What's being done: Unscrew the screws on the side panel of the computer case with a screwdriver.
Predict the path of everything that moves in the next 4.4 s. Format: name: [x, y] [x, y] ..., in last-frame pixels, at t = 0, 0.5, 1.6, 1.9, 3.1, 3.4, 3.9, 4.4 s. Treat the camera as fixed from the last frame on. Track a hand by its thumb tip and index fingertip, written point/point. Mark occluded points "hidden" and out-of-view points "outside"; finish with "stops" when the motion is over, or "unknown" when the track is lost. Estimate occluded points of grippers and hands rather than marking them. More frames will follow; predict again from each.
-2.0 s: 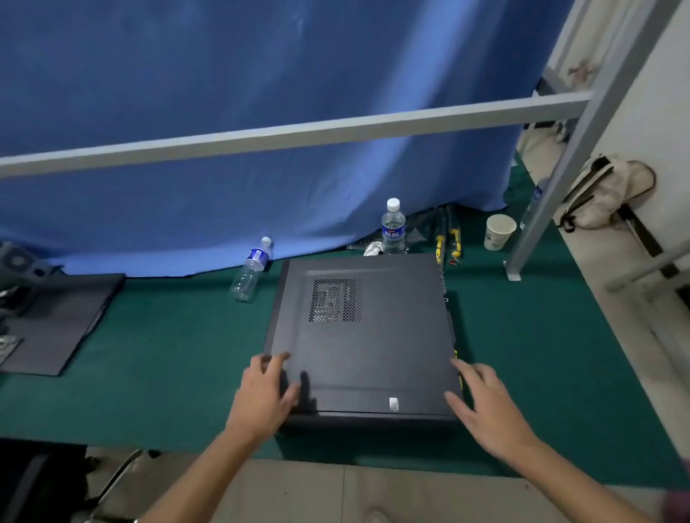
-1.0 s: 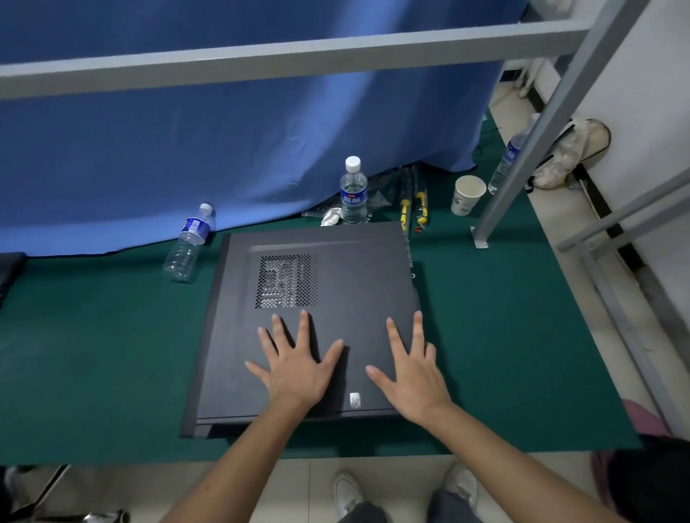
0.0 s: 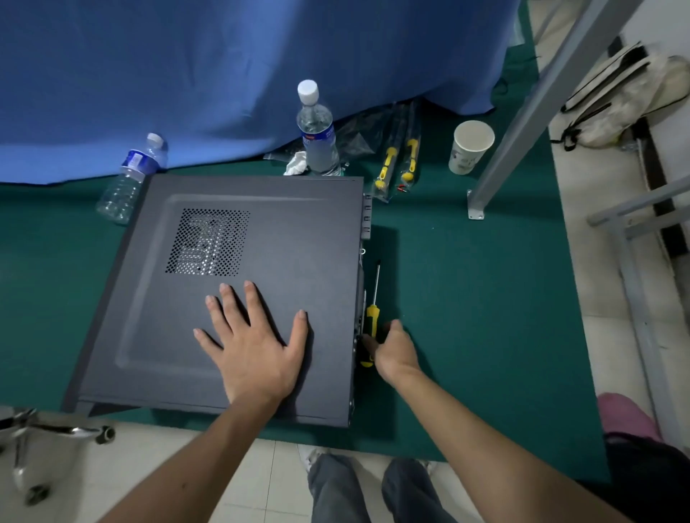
yellow and green screwdriver: [372, 316] [415, 321] [373, 316] [399, 340] [442, 361] [442, 359] [424, 354] [444, 359]
left hand: [296, 313]/[244, 286] [297, 312]/[244, 285] [296, 313]/[243, 285] [301, 314]/[259, 286] [323, 317]/[270, 294] stops
right hand: [363, 335]/[379, 332] [377, 349]/[381, 347] [359, 336]/[358, 351] [382, 369]/[389, 368] [469, 359]/[466, 358] [469, 357]/[463, 355] [453, 354]/[449, 345] [474, 363]/[461, 352]

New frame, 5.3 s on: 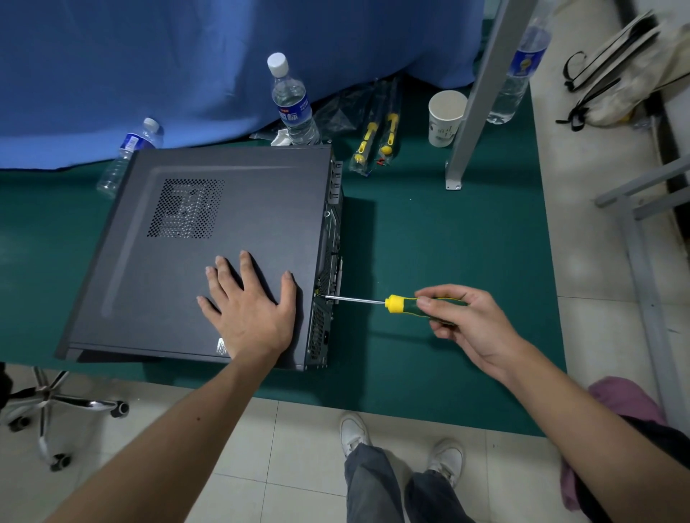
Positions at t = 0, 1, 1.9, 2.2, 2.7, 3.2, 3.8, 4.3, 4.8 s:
left hand: [284, 274]/[240, 254] [284, 274]/[240, 255] [284, 275]/[240, 257] [284, 275]/[241, 258] [283, 276]/[240, 257] [284, 277]/[241, 259] [283, 277]/[242, 259] [295, 293]/[282, 266] [317, 290]/[320, 284]
right hand: [421, 305]/[415, 299] [421, 284]/[417, 304] [431, 297]/[426, 291] [431, 282]/[423, 292] [429, 302]/[430, 283] [430, 288]/[430, 286] [432, 297]/[434, 280] [428, 293]/[428, 290] [427, 294]/[427, 285]

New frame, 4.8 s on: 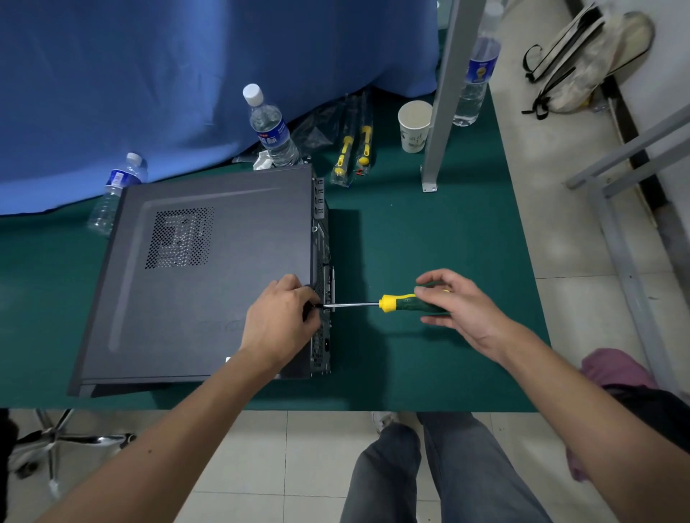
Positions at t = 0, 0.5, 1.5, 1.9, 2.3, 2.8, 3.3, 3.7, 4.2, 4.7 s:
yellow and green screwdriver: [388, 303] [406, 292] [369, 252] [365, 241] [373, 252] [345, 210] [332, 174] [354, 188] [373, 191] [375, 187]
small silver screw: [321, 306] [330, 285] hidden hidden [357, 258] stops
left hand: [313, 302]/[316, 295] [328, 286]/[328, 289] [302, 253]/[305, 259] [277, 252]/[261, 227] [276, 254]/[261, 228] [277, 254]/[261, 229] [271, 246]/[263, 231] [293, 203]/[272, 183] [297, 199]/[271, 179] [297, 199]/[271, 178]
right hand: [415, 294]/[414, 285] [434, 297]/[432, 291] [350, 268]/[352, 275] [359, 253]/[363, 264] [361, 265]/[365, 272] [321, 223]/[335, 231] [325, 193]/[324, 191] [358, 199]/[361, 189] [387, 191]/[387, 189] [390, 186]/[388, 185]

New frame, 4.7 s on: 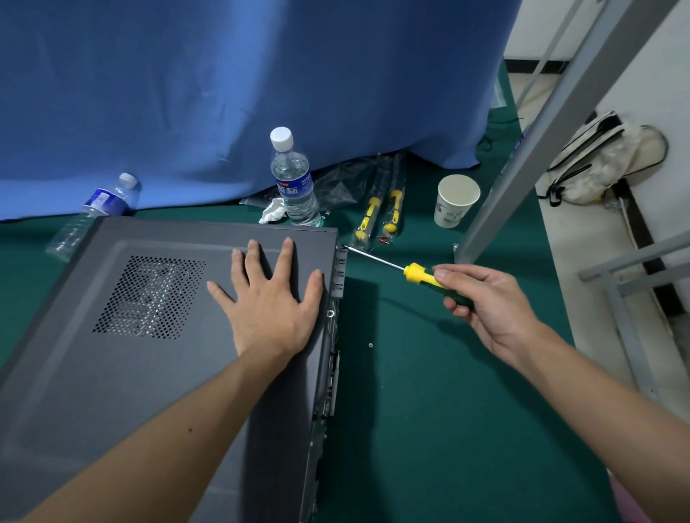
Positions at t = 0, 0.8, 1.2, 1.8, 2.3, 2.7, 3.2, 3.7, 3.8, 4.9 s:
yellow and green screwdriver: [415, 273] [417, 252] [415, 254] [415, 249] [414, 258] [415, 253] stops
right hand: [435, 275]/[432, 273] [451, 240]/[459, 247] [456, 228]/[458, 259] [453, 219]/[448, 247] [442, 267]/[445, 246] [463, 227]/[458, 235] [447, 234]/[447, 241] [450, 231]/[447, 248] [451, 240]/[451, 236] [455, 226]/[456, 240]

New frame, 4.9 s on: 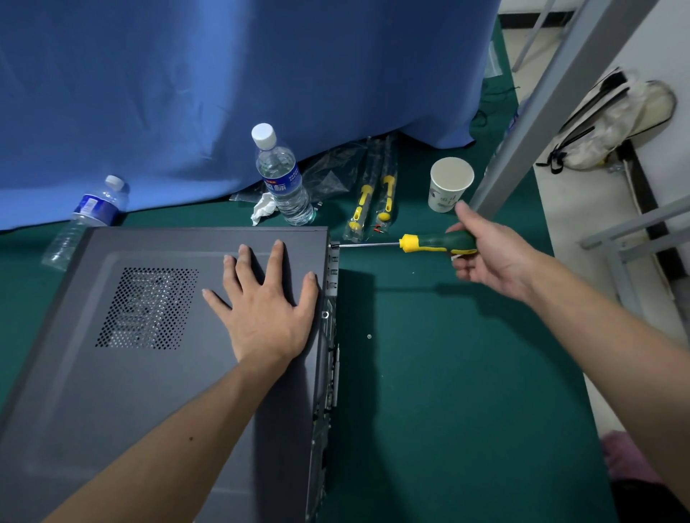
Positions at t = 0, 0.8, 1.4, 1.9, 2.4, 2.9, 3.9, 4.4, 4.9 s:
yellow and green screwdriver: [409, 244] [409, 246] [409, 240] [409, 236] [409, 244] [409, 246] [413, 244] [430, 281] [420, 298]
small silver screw: [334, 246] [334, 247] [334, 245] [333, 244] [334, 246] [336, 247] [341, 247] [323, 247] [361, 331]
left hand: [307, 274]/[274, 243] [306, 275]/[275, 244] [307, 276]/[275, 244] [306, 274]/[275, 243] [307, 275]/[276, 242] [330, 265]/[326, 228] [337, 253]/[333, 245] [322, 249]/[323, 256] [353, 335]/[353, 312]
right hand: [447, 217]/[449, 231] [448, 221]/[449, 234] [449, 228]/[455, 217] [443, 226]/[452, 214] [443, 222]/[446, 235] [449, 227]/[450, 237] [454, 245]/[460, 222] [473, 289]/[467, 277] [385, 336]/[392, 328]

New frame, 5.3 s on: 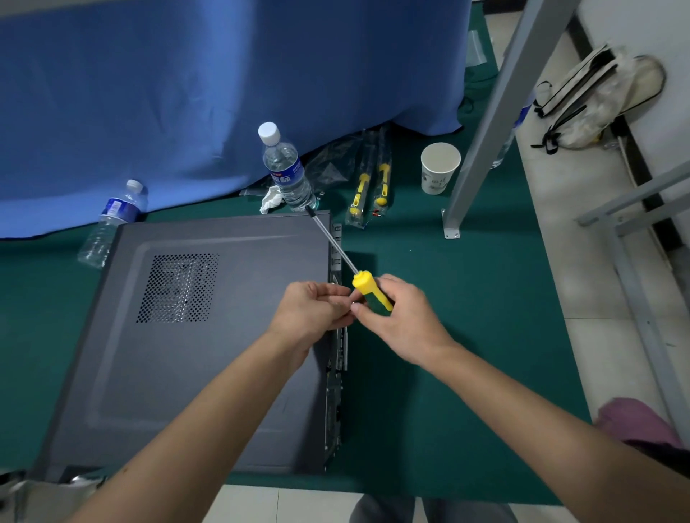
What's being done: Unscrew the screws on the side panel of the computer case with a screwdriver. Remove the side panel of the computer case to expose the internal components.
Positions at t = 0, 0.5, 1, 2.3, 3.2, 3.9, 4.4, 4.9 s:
yellow and green screwdriver: [363, 281] [376, 273] [378, 285] [329, 273] [356, 373] [322, 404] [322, 404] hidden
dark gray vented side panel: [207, 338] [207, 338] [207, 338] [207, 338] [207, 338] [207, 338] [221, 342] [215, 337]
left hand: [351, 303]/[352, 296] [296, 286]/[294, 259] [297, 288]/[293, 259] [296, 285]/[295, 264] [305, 308]/[301, 272] [231, 334]/[222, 300] [132, 315]/[102, 304] [136, 309]/[97, 299]
right hand: [353, 305]/[353, 302] [371, 293]/[374, 301] [374, 312]/[377, 313] [329, 293]/[326, 299] [359, 380]/[364, 369] [313, 307]/[327, 319] [306, 289]/[336, 303] [304, 290]/[314, 313]

